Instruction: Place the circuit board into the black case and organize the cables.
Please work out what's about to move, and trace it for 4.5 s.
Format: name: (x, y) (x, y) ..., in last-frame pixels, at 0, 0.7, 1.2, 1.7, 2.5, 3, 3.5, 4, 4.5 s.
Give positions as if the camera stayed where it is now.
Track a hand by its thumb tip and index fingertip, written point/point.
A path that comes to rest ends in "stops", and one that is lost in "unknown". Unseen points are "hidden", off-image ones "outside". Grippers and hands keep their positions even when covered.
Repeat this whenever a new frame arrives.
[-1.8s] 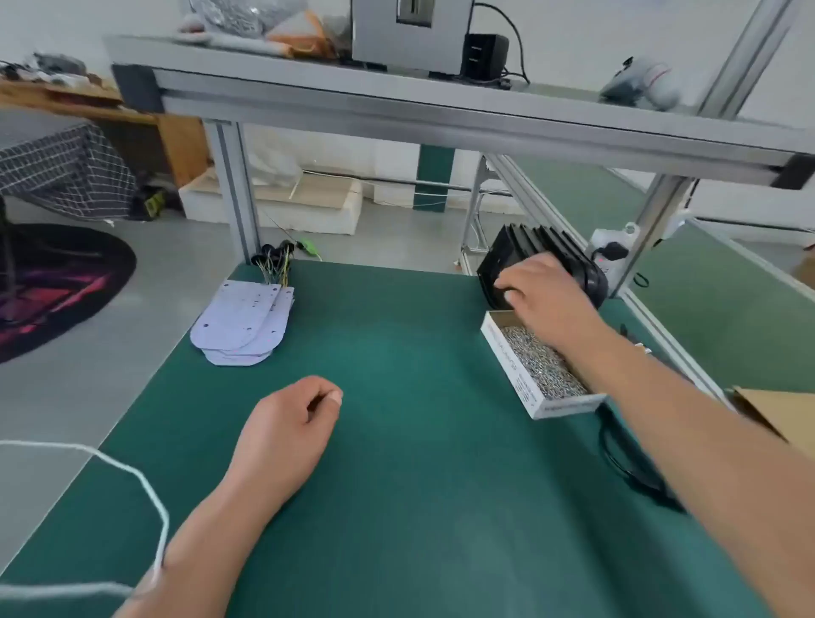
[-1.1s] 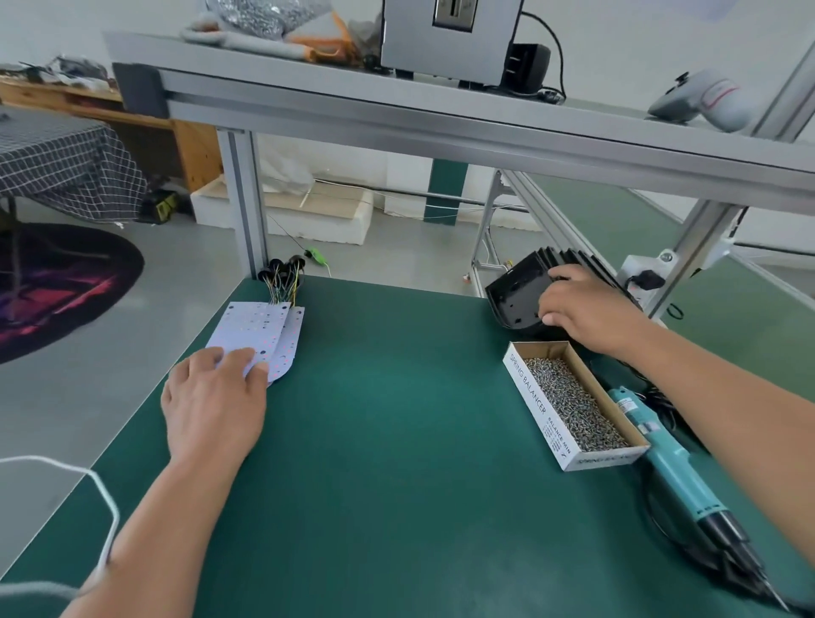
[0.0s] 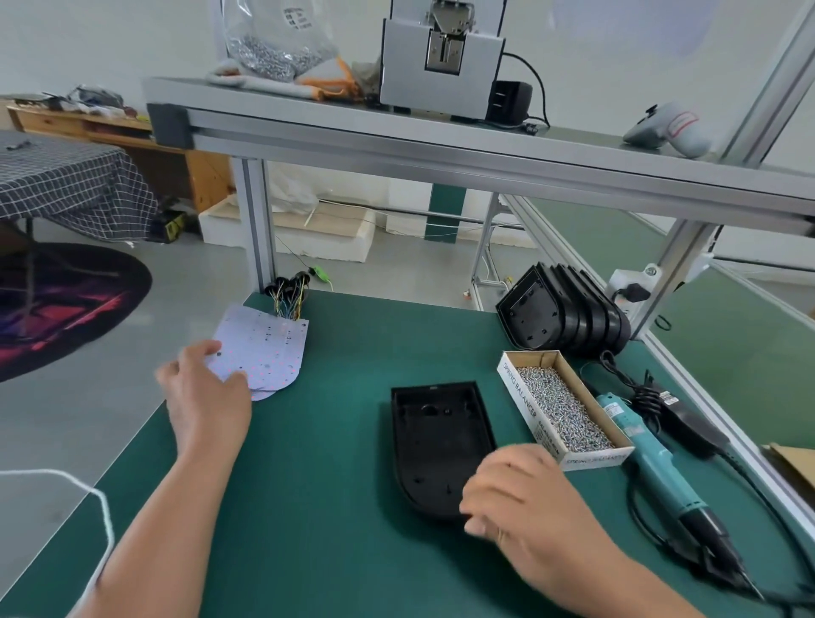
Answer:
black plastic case: (442, 445) (448, 487) (448, 487) (448, 487) (448, 487) (448, 487) (448, 487) (448, 487) (462, 484)
white LED circuit board with black cable: (252, 348) (313, 356) (386, 479) (366, 379) (322, 359) (176, 300) (306, 329) (380, 362) (385, 356)
left hand: (236, 377)/(219, 348) (277, 407)/(292, 362) (337, 498)/(371, 464) (339, 405)/(357, 387) (335, 391)/(346, 393) (244, 339)/(243, 335) (317, 360)/(334, 367) (379, 392)/(399, 383) (381, 390)/(395, 378)
right hand: (464, 511)/(469, 509) (465, 443)/(455, 436) (411, 349)/(395, 283) (398, 372)/(395, 364) (390, 375)/(351, 363) (442, 356)/(458, 364) (490, 375)/(484, 376) (443, 418)/(447, 412) (449, 422)/(453, 420)

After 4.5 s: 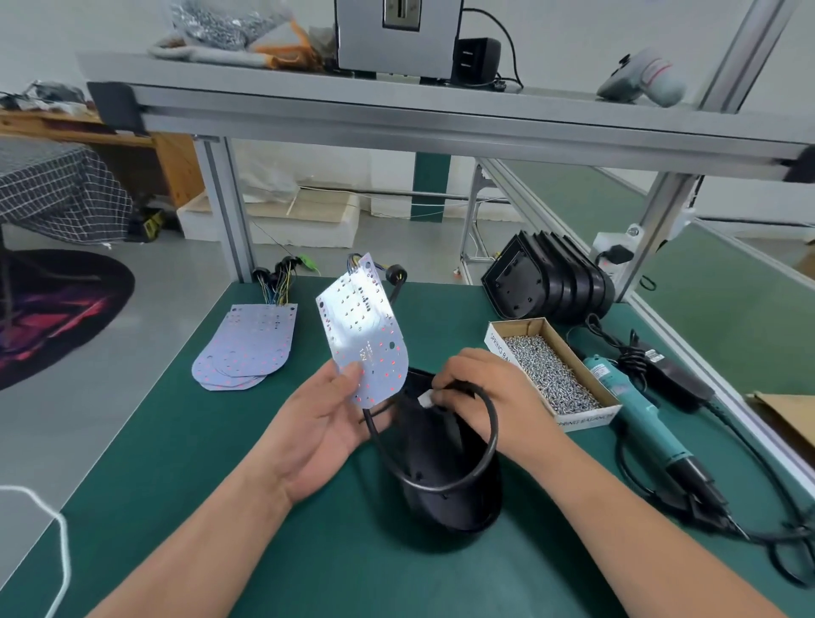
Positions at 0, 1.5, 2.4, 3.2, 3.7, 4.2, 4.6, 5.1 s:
black plastic case: (446, 452) (463, 474) (465, 466) (462, 427) (473, 458) (477, 453) (479, 461) (484, 456)
white LED circuit board with black cable: (363, 333) (404, 361) (397, 361) (381, 339) (428, 398) (426, 395) (433, 403) (431, 399)
left hand: (364, 368)/(379, 356) (386, 381)/(414, 367) (381, 386)/(418, 382) (385, 380)/(403, 360) (410, 429)/(431, 410) (411, 431)/(430, 408) (414, 436)/(433, 421) (412, 434)/(436, 414)
right hand: (435, 395)/(440, 393) (418, 392)/(430, 375) (405, 411)/(414, 368) (461, 359)/(460, 334) (469, 363)/(476, 362) (460, 395)/(454, 389) (461, 402)/(465, 410) (483, 366)/(489, 375)

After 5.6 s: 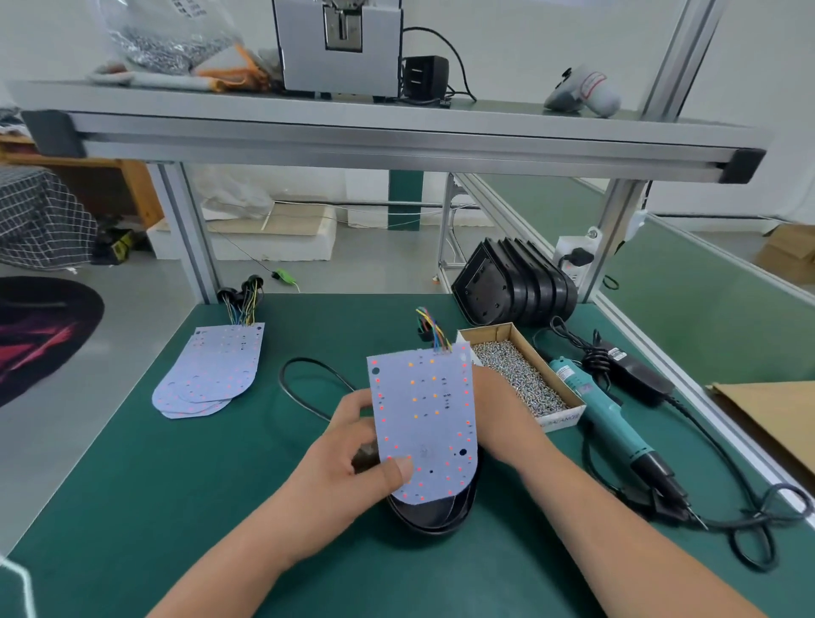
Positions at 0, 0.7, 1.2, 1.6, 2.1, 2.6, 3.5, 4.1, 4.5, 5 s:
black plastic case: (434, 510) (420, 500) (379, 428) (358, 401) (379, 412) (380, 405) (396, 413) (410, 409) (424, 413) (420, 416)
white LED circuit board with black cable: (424, 423) (406, 420) (436, 410) (433, 440) (451, 435) (451, 447) (448, 457) (462, 454) (475, 456) (474, 461)
left hand: (409, 463)/(429, 430) (392, 442)/(396, 413) (369, 417)/(376, 412) (312, 400)/(328, 375) (350, 411)/(342, 363) (380, 436)/(382, 391) (360, 389)/(389, 401) (382, 452)/(404, 450) (351, 480)/(390, 462) (359, 402)/(369, 357)
right hand: (445, 397)/(422, 406) (443, 360)/(428, 365) (460, 378)/(445, 350) (469, 412)/(445, 393) (468, 333)/(462, 305) (447, 338)/(445, 329) (446, 336)/(435, 337) (456, 328)/(446, 334) stops

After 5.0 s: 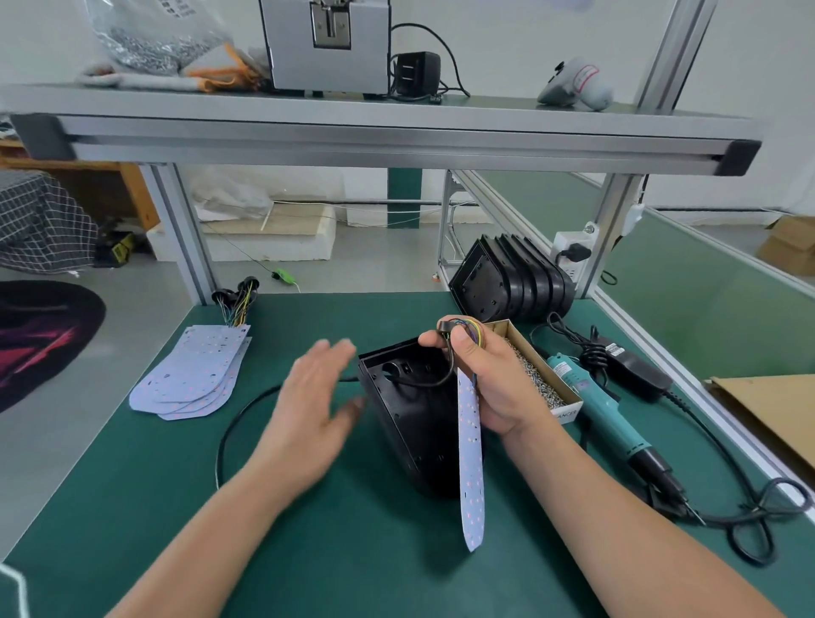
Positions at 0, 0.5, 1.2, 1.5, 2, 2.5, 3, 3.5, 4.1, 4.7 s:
black plastic case: (415, 414) (432, 402) (398, 412) (400, 418) (415, 411) (413, 408) (393, 407) (392, 404) (396, 399) (400, 401)
white LED circuit board with black cable: (470, 459) (483, 449) (463, 478) (461, 468) (465, 450) (463, 454) (453, 461) (454, 463) (459, 441) (465, 449)
left hand: (355, 401)/(364, 356) (369, 395)/(386, 371) (367, 398)/(378, 365) (362, 405)/(379, 392) (359, 395)/(380, 392) (366, 400)/(383, 392) (347, 422)/(367, 393) (375, 400)/(379, 368) (365, 389)/(364, 354) (372, 401)/(367, 363)
right hand: (452, 328)/(440, 330) (453, 323)/(448, 318) (398, 362)/(392, 343) (413, 343)/(410, 326) (436, 328)/(433, 310) (414, 338)/(409, 325) (399, 356)/(389, 347) (403, 359)/(392, 354) (384, 359)/(376, 345) (372, 373)/(374, 372)

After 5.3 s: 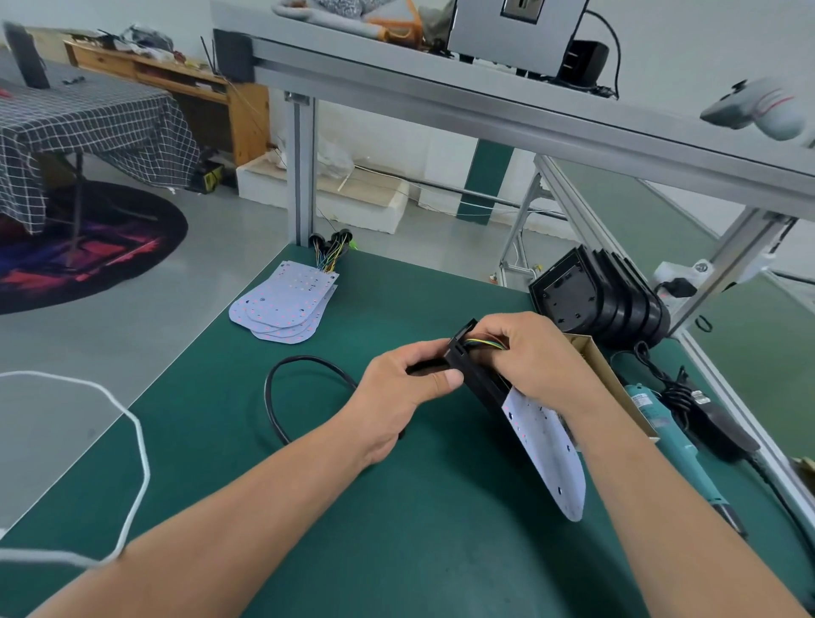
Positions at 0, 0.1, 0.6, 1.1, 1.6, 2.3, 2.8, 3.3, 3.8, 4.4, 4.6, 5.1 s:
black plastic case: (488, 386) (489, 388) (482, 389) (484, 398) (491, 410) (495, 406) (501, 406) (515, 392) (505, 388) (534, 365) (554, 356) (531, 367)
white LED circuit board with black cable: (546, 451) (548, 451) (544, 454) (550, 461) (550, 447) (561, 452) (558, 447) (564, 441) (558, 442) (566, 428) (572, 412) (557, 410)
left hand: (462, 382)/(461, 348) (462, 381)/(461, 348) (447, 378)/(457, 352) (450, 387)/(462, 357) (449, 387)/(451, 361) (447, 378)/(454, 358) (445, 375)/(454, 357) (458, 372)/(463, 357) (435, 367)/(444, 335) (383, 357)/(384, 373) (374, 371)/(374, 371) (348, 358)/(357, 352)
right hand: (469, 355)/(463, 352) (466, 354)/(467, 354) (456, 361)/(468, 363) (461, 367)/(464, 370) (462, 376)/(459, 377) (465, 370)/(451, 368) (464, 372)/(452, 328) (494, 345)/(480, 317) (484, 333)/(486, 318) (534, 300)/(540, 295) (570, 286)/(579, 286) (548, 296)/(560, 304)

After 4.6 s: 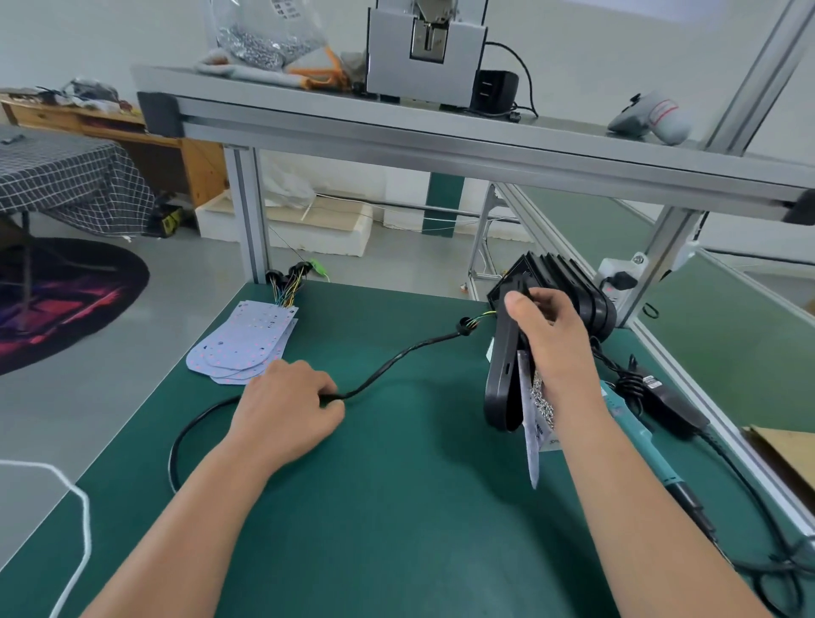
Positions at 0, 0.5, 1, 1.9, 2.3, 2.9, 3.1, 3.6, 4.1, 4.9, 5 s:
black plastic case: (506, 363) (486, 376) (448, 392) (428, 389) (437, 396) (436, 404) (448, 422) (435, 445) (437, 453) (449, 464) (451, 463)
white LED circuit board with black cable: (528, 415) (515, 415) (486, 436) (470, 421) (456, 400) (435, 405) (445, 426) (434, 447) (436, 455) (447, 466) (448, 465)
left hand: (337, 401)/(338, 401) (310, 391)/(319, 384) (392, 422)/(396, 396) (416, 403)/(423, 383) (424, 393)/(422, 376) (411, 419)/(408, 389) (417, 434)/(420, 398) (417, 411)/(409, 402) (419, 415)/(412, 399) (419, 424)/(427, 370) (422, 422)/(430, 373)
right hand: (509, 296)/(520, 294) (491, 308)/(506, 313) (443, 324)/(467, 343) (481, 383)/(484, 356) (487, 370)/(487, 344) (461, 381)/(478, 326) (461, 365)/(466, 346) (442, 384)/(453, 377) (443, 394)/(458, 393) (624, 429)/(637, 405) (613, 460)/(635, 429)

